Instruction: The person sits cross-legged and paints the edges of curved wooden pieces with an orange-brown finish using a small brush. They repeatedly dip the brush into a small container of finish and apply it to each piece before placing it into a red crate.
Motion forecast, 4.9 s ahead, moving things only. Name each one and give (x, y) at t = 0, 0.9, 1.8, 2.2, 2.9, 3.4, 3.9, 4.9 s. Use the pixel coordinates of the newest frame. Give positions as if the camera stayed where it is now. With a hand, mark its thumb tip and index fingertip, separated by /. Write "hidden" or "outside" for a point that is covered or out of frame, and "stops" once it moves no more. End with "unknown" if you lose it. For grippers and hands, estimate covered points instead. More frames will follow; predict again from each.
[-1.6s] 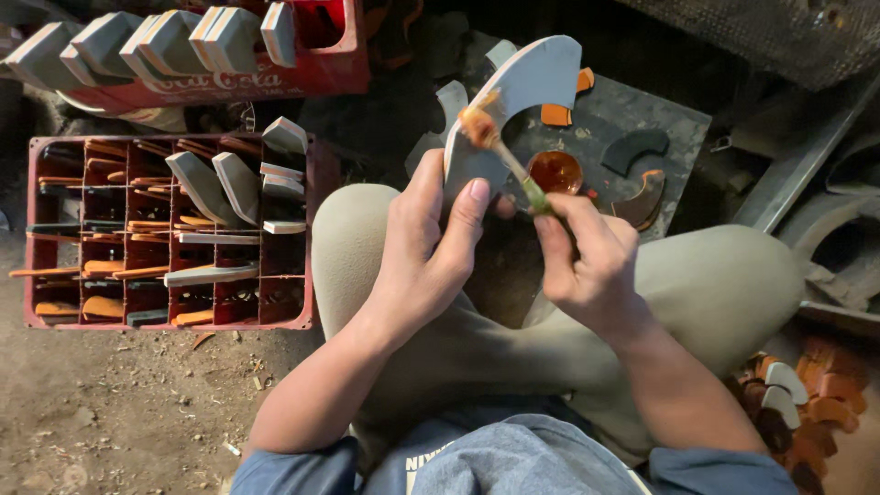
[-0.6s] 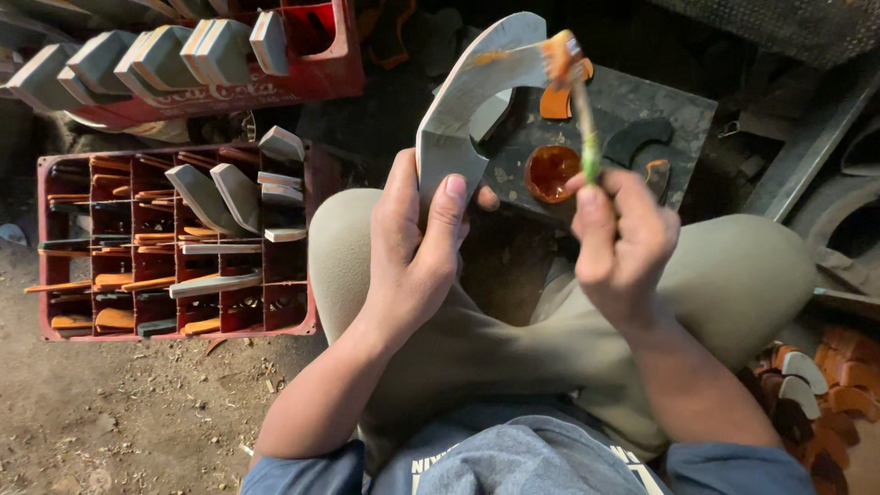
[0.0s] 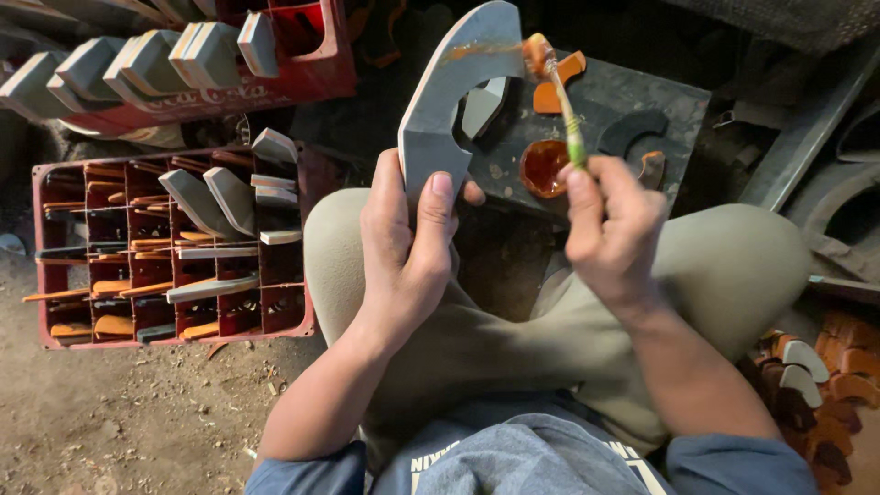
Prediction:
green-handled toothbrush: (565, 110) (587, 85) (558, 83) (596, 71) (572, 102) (581, 145) (573, 136) (558, 138)
curved gray wooden piece: (440, 88) (448, 92) (466, 88) (453, 78) (436, 79) (502, 95) (500, 88) (507, 94)
left hand: (442, 174)/(445, 174) (446, 167)/(451, 168) (459, 168)/(458, 170) (440, 161)/(448, 170) (392, 145)/(423, 167) (464, 180)/(429, 150) (461, 179)/(435, 150) (466, 184)/(449, 152)
right hand: (579, 173)/(569, 176) (582, 154)/(573, 156) (570, 151)/(561, 147) (594, 142)/(584, 138) (587, 159)/(581, 157) (604, 201)/(594, 190) (599, 193)/(590, 182) (592, 186)/(585, 176)

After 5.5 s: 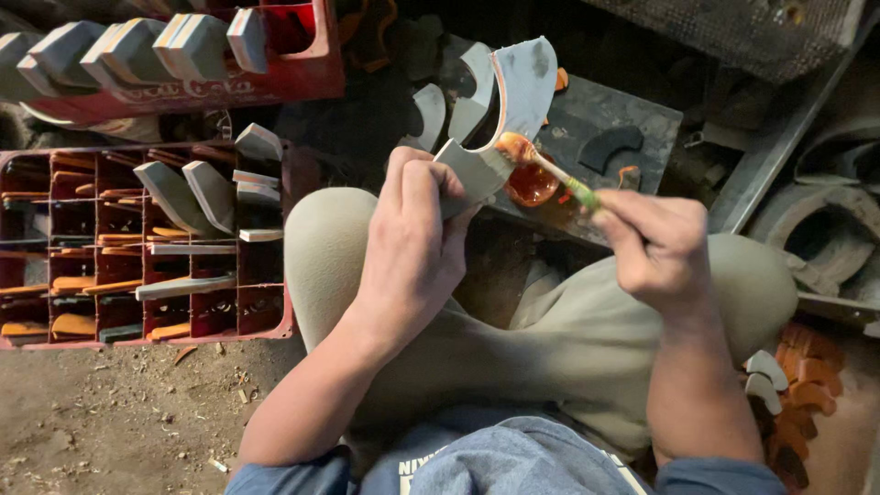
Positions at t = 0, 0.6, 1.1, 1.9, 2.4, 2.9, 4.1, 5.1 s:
green-handled toothbrush: (561, 176) (626, 135) (634, 158) (686, 142) (630, 189) (623, 173) (633, 184) (670, 148)
curved gray wooden piece: (512, 129) (537, 165) (546, 182) (560, 190) (555, 198) (556, 213) (556, 214) (542, 181)
left hand: (459, 210)/(447, 183) (475, 235)/(459, 210) (477, 249)/(469, 221) (485, 258)/(474, 234) (488, 258)/(480, 232) (491, 267)/(482, 245) (491, 267)/(484, 248) (491, 248)/(473, 220)
right hand: (609, 204)/(601, 193) (658, 183)/(648, 180) (679, 198)/(668, 193) (718, 188)/(704, 183) (694, 207)/(686, 200) (679, 205)/(672, 202) (684, 211)/(674, 199) (707, 184)/(703, 174)

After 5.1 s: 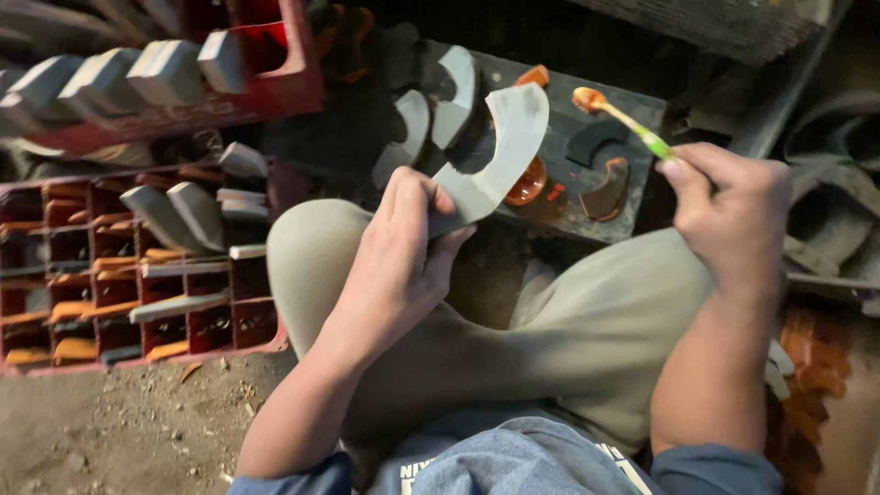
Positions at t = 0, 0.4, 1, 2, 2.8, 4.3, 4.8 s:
green-handled toothbrush: (633, 127) (565, 152) hidden (563, 63) (566, 122) (613, 106) (665, 111)
curved gray wooden piece: (503, 165) (487, 141) (119, 305) (224, 266) hidden (192, 252) (192, 252)
left hand: (461, 234)/(439, 208) (449, 209)/(424, 182) (114, 373)/(15, 369) (213, 262)/(188, 272) (224, 253)/(141, 234) (397, 20)/outside unknown
right hand: (671, 159)/(667, 149) (618, 175)/(610, 169) (676, 168)/(660, 167) (658, 153)/(638, 159) (633, 184)/(632, 169) (649, 156)/(640, 158) (695, 151)/(684, 143)

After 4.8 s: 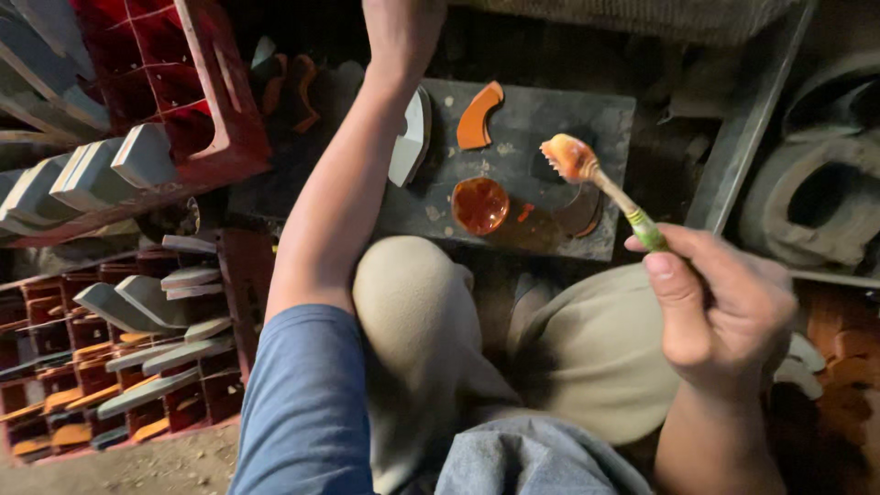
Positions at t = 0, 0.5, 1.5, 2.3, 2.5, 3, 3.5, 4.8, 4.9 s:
green-handled toothbrush: (617, 197) (535, 197) (496, 214) (485, 206) (508, 201) (489, 209) (463, 227) (476, 226) (492, 200)
curved gray wooden piece: hidden hidden (207, 296) (203, 298) (200, 295) (197, 300) (208, 286) (278, 271) (261, 267)
right hand: (655, 244)/(644, 230) (570, 223)/(576, 222) (521, 235)/(525, 229) (509, 234)/(515, 233) (524, 243)/(536, 250) (511, 259)/(521, 265) (488, 240)/(495, 248) (495, 246)/(505, 250) (508, 241)/(515, 244)

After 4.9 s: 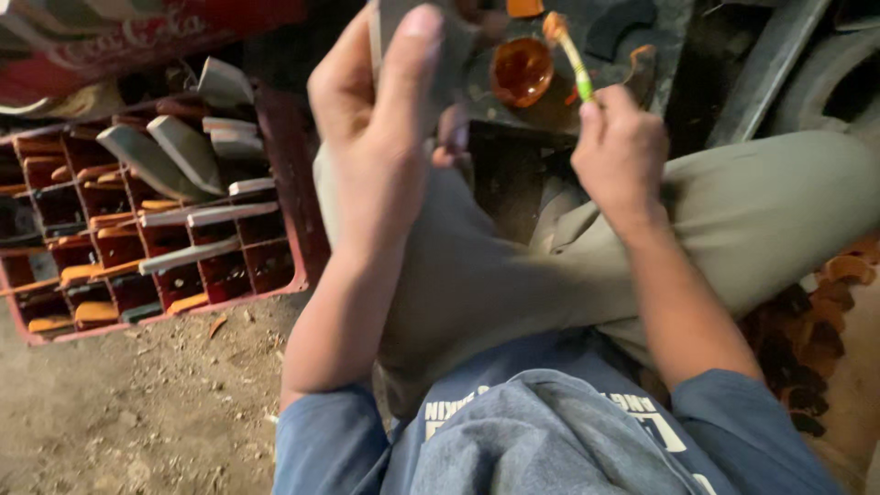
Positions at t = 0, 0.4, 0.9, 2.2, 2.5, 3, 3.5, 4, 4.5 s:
green-handled toothbrush: (573, 60) outside (566, 19) outside (500, 14) outside outside outside outside
curved gray wooden piece: (419, 34) outside outside outside outside outside outside outside outside
left hand: (424, 38)/(446, 52) (464, 25)/outside (477, 37)/(477, 28) (459, 13)/(457, 2) (462, 14)/(456, 7) (445, 16)/(441, 12) (445, 3)/(438, 4) outside (435, 1)/outside
right hand: (585, 107)/(591, 113) (740, 41)/(722, 49) (608, 75)/(608, 53) (573, 42)/(571, 40) (553, 53)/(552, 45) (554, 32)/(555, 32) (553, 15)/(553, 21) (557, 15)/(550, 26) (557, 20)/(552, 32)

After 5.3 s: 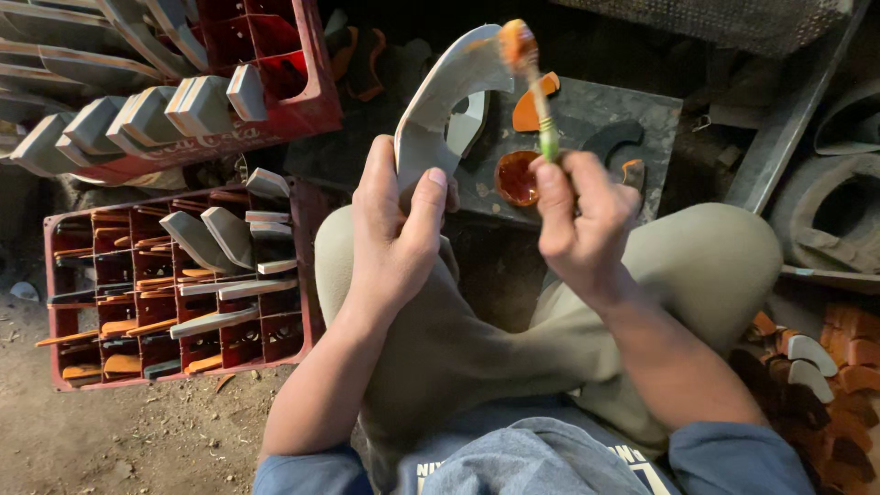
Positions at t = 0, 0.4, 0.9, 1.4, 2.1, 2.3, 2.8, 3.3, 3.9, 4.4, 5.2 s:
green-handled toothbrush: (538, 100) (533, 94) (534, 99) (521, 114) (540, 157) (527, 172) (536, 165) (555, 151) (543, 153) (578, 128) (615, 116)
curved gray wooden piece: (435, 102) (440, 102) (437, 102) (435, 99) (480, 121) (476, 115) (495, 117) (491, 118) (494, 119) (506, 127) (526, 147)
left hand: (438, 170)/(426, 172) (440, 174)/(427, 175) (438, 175)/(429, 175) (438, 176)/(427, 171) (465, 184)/(426, 129) (451, 188)/(426, 125) (467, 185)/(437, 124) (467, 187)/(433, 126) (471, 189)/(434, 129) (471, 200)/(437, 135) (475, 216)/(450, 147)
right hand: (542, 163)/(539, 168) (538, 160)/(533, 167) (542, 164)/(537, 170) (547, 165)/(546, 169) (569, 204)/(564, 198) (556, 213)/(553, 204) (573, 202)/(569, 196) (576, 201)/(572, 197) (576, 193)/(575, 190) (604, 180)/(602, 180) (645, 161)/(639, 157)

